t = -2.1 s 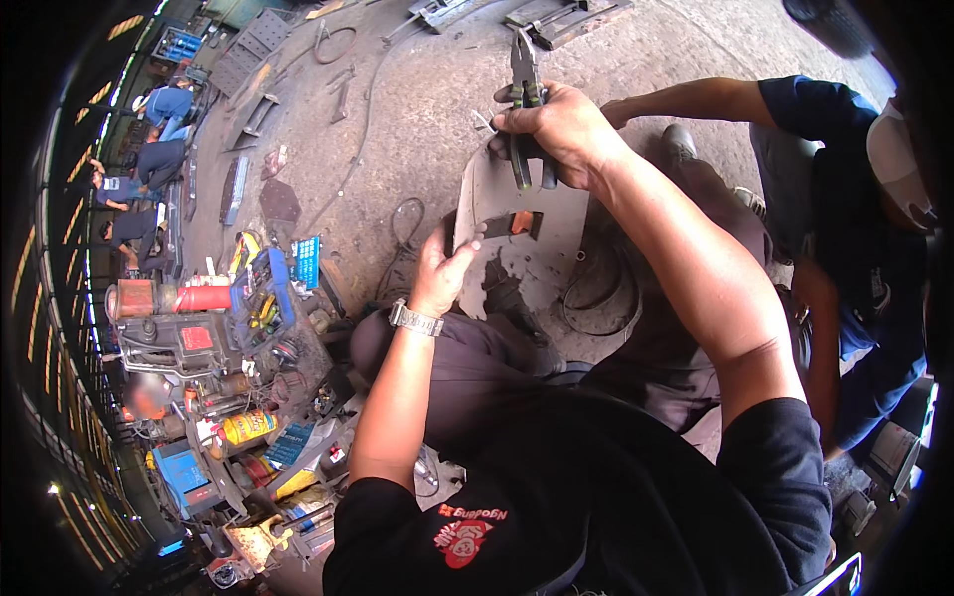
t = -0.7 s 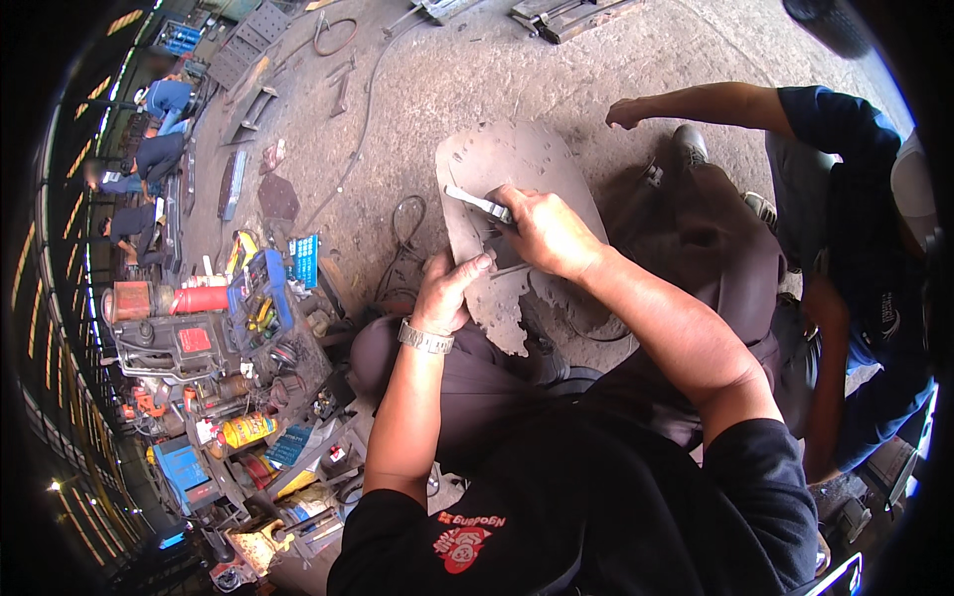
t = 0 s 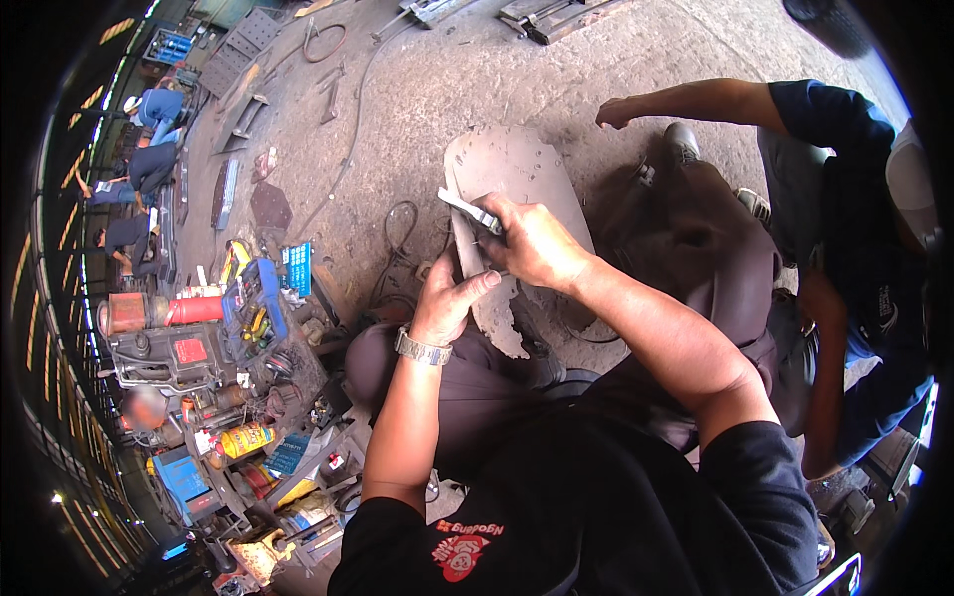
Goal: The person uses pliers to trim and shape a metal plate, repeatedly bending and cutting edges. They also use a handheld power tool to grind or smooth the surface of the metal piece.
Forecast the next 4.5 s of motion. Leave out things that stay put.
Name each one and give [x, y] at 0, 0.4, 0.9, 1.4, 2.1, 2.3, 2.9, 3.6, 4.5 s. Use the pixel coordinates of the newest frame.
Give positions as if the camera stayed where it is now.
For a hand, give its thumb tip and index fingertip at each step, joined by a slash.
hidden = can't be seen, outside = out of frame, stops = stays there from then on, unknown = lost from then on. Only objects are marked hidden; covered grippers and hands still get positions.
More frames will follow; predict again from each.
pliers with green and black handles: [481, 218] [482, 221] [486, 215] [491, 199] [485, 218] [484, 215] [511, 193] [545, 192] [528, 213]
worn gray welding face shield: [511, 201] [510, 201] [514, 195] [514, 200] [512, 198] [511, 195] [491, 205] [507, 205] [506, 218]
left hand: [493, 277]/[484, 238] [498, 278]/[484, 232] [502, 280]/[490, 237] [496, 282]/[486, 237] [508, 284]/[488, 232] [506, 288]/[489, 229] [498, 267]/[484, 226] [499, 249]/[483, 221] [491, 251]/[491, 228]
right hand: [489, 245]/[478, 212] [492, 250]/[481, 216] [494, 244]/[488, 210] [493, 234]/[491, 202] [493, 243]/[491, 210] [492, 242]/[491, 208] [492, 231]/[497, 196] [511, 218]/[509, 194] [502, 232]/[497, 209]

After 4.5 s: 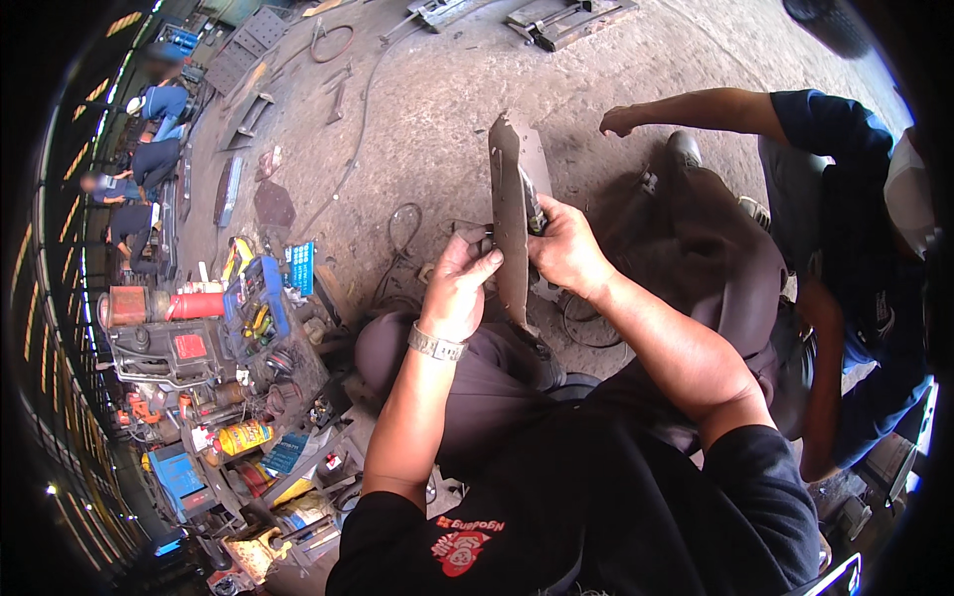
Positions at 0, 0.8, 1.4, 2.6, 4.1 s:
pliers with green and black handles: [534, 216] [550, 247] [558, 257] [556, 246] [536, 273]
worn gray welding face shield: [513, 221] [508, 201] [521, 202] [486, 186] [474, 182]
left hand: [497, 253]/[497, 230] [498, 246]/[484, 223] [467, 238]/[445, 222] [493, 231]/[486, 230] [477, 249]/[463, 227]
right hand: [508, 235]/[503, 212] [550, 205]/[526, 212] [529, 225]/[526, 204] [519, 221]/[514, 201] [535, 309]/[537, 299]

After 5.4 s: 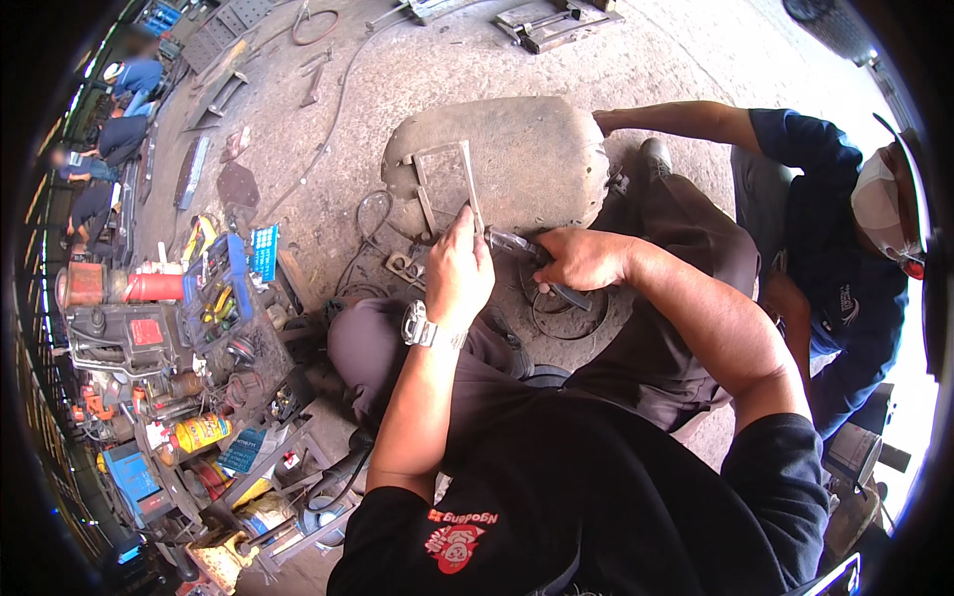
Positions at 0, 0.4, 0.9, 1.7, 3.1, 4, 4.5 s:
pliers with green and black handles: [534, 250] [530, 255] [538, 242] [519, 255] [537, 252] [558, 179] [507, 213]
worn gray welding face shield: [495, 168] [494, 174] [495, 181] [490, 166] [477, 175] [500, 211] [515, 278]
left hand: [479, 240]/[466, 207] [476, 239]/[464, 209] [473, 233]/[476, 220] [472, 222]/[470, 211] [467, 224]/[472, 219] [433, 233]/[400, 193] [514, 268]/[531, 250]
right hand: [538, 280]/[539, 268] [538, 282]/[545, 273] [530, 268]/[541, 254] [520, 280]/[525, 273] [544, 273]/[547, 254] [552, 209]/[558, 183] [543, 232]/[530, 203]

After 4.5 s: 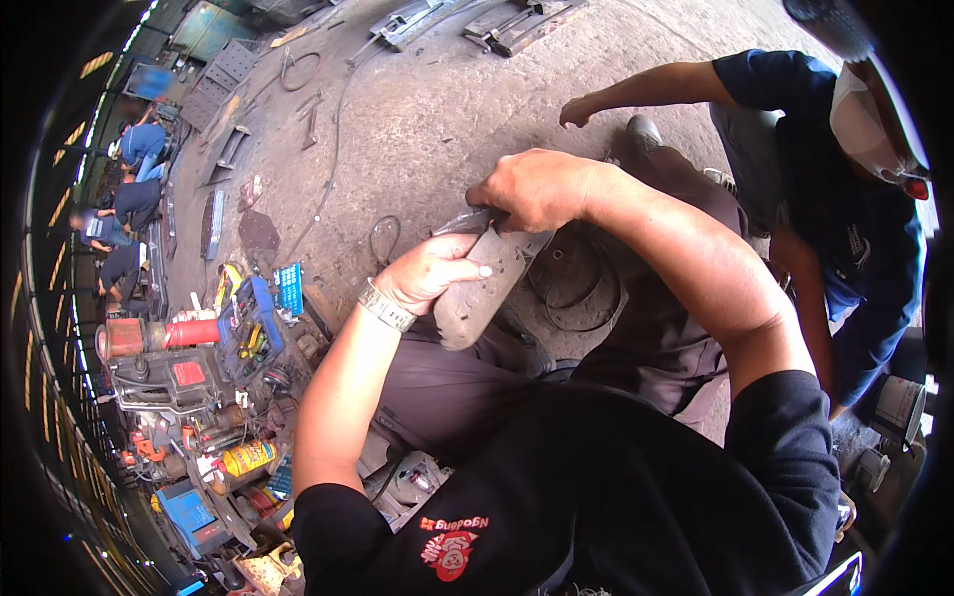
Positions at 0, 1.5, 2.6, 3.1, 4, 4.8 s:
pliers with green and black handles: [470, 221] [516, 202] [508, 215] [548, 224] [502, 263] [504, 261]
worn gray welding face shield: [489, 279] [477, 218] [478, 226] [462, 226] [426, 185] [430, 181]
left hand: [485, 270]/[504, 250] [498, 250]/[491, 234] [498, 252]/[495, 231] [470, 239]/[465, 228] [451, 242]/[449, 237] [455, 244]/[451, 239]
right hand: [507, 231]/[490, 207] [499, 233]/[501, 210] [492, 240]/[509, 219] [528, 225]/[530, 218] [519, 291]/[495, 278] [523, 296]/[498, 278]

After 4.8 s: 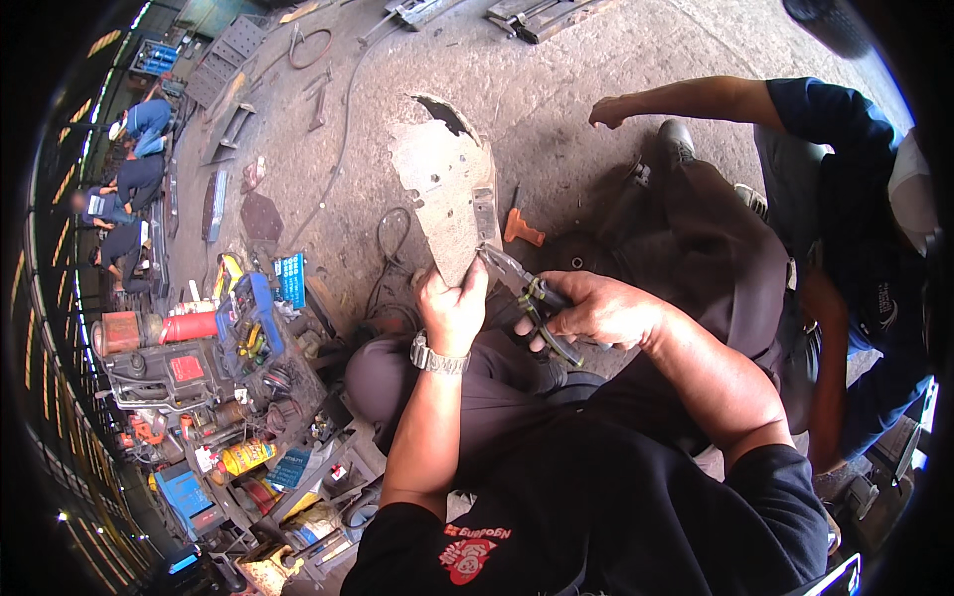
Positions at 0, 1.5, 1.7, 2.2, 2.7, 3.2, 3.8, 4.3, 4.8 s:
pliers with green and black handles: [531, 291] [535, 264] [513, 251] [527, 277] [504, 290] [509, 299] [524, 296] [527, 303] [532, 290]
worn gray welding face shield: [450, 189] [446, 213] [436, 215] [415, 230] [439, 213] [425, 214] [425, 203] [425, 201] [439, 208]
left hand: [475, 263]/[471, 257] [485, 246]/[479, 279] [473, 241]/[470, 268] [431, 240]/[431, 230] [442, 237]/[445, 228] [450, 245]/[452, 235] [461, 249]/[458, 238] [463, 252]/[458, 240] [482, 253]/[476, 243]
right hand: [550, 332]/[523, 308] [554, 295]/[550, 266] [552, 279]/[540, 245] [535, 305]/[535, 286] [507, 313]/[493, 303] [514, 321]/[499, 313] [531, 323]/[519, 314] [530, 328]/[519, 320] [539, 318]/[531, 300]

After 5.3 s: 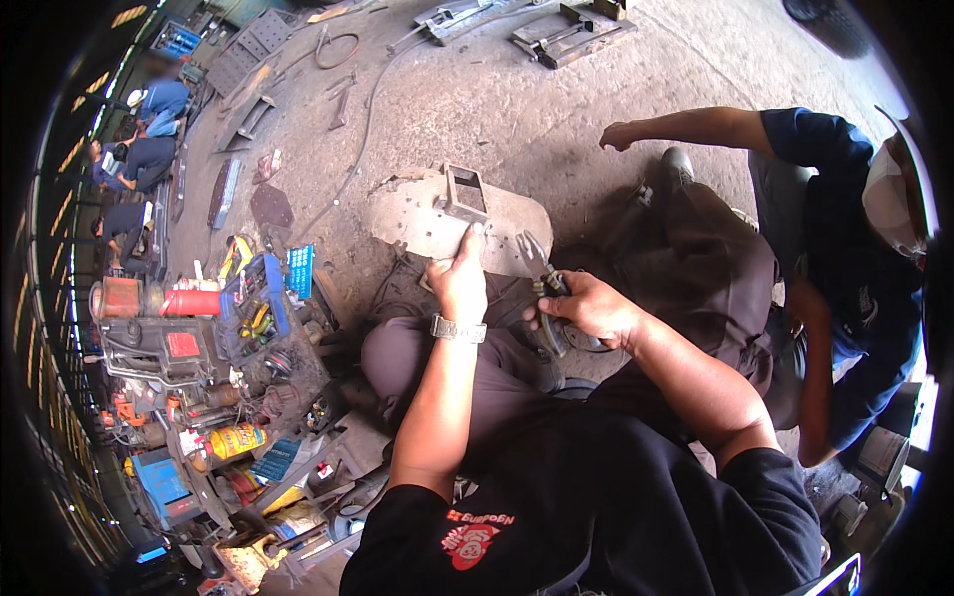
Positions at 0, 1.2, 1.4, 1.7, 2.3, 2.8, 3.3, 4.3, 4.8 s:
pliers with green and black handles: [546, 282] [544, 255] [542, 252] [543, 275] [526, 278] [527, 276] [529, 289] [518, 271] [520, 280]
worn gray welding face shield: [461, 222] [466, 199] [470, 198] [477, 236] [471, 232] [471, 226] [469, 211] [487, 199] [489, 196]
left hand: [472, 229]/[471, 221] [502, 232]/[501, 226] [500, 222]/[498, 217] [484, 238]/[483, 235] [462, 233]/[458, 233] [464, 241]/[460, 234] [465, 233]/[458, 220] [457, 228]/[475, 229] [460, 233]/[477, 220]
right hand: [540, 302]/[535, 302] [565, 278]/[562, 263] [575, 272]/[566, 252] [559, 293]/[558, 277] [542, 303]/[544, 290] [533, 303]/[545, 287] [525, 306]/[511, 303] [529, 295]/[496, 298] [529, 303]/[492, 307]

